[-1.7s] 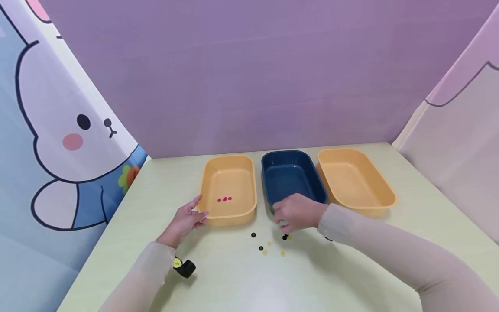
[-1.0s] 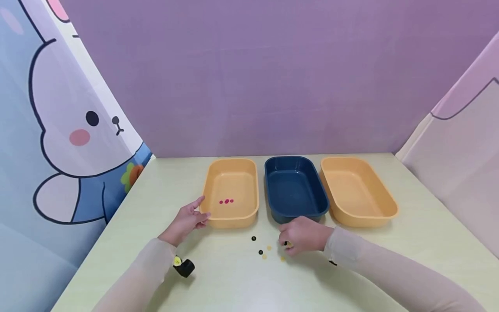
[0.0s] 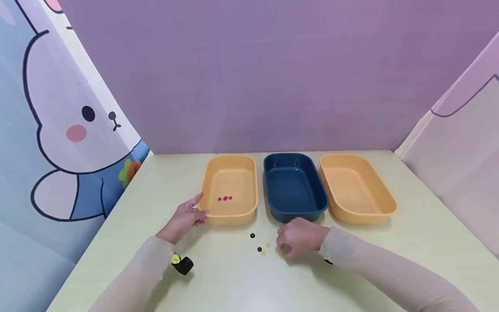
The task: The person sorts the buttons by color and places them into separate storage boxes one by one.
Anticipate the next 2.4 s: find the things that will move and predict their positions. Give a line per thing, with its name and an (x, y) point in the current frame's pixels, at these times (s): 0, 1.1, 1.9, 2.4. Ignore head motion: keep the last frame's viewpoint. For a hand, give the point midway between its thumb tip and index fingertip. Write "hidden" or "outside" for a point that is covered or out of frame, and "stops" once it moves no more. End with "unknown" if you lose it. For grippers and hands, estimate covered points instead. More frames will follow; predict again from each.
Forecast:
yellow button: (281, 255) (275, 255) (276, 255) (276, 239)
right hand: (284, 254) (278, 257) (279, 256) (279, 241)

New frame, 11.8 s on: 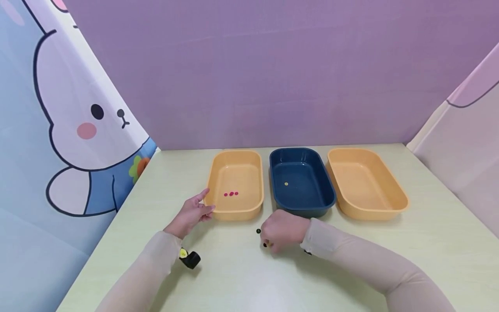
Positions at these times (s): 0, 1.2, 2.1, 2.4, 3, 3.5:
yellow button: (268, 245) (267, 223) (277, 194) (280, 187) (283, 178) (285, 174)
right hand: (273, 243) (269, 223) (280, 193) (282, 187) (283, 178) (285, 175)

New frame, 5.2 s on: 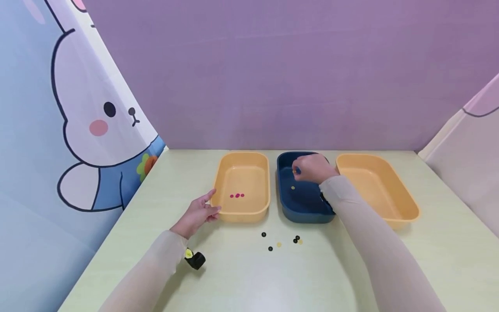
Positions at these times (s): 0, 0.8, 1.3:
right hand: (294, 174) (296, 180) (299, 184)

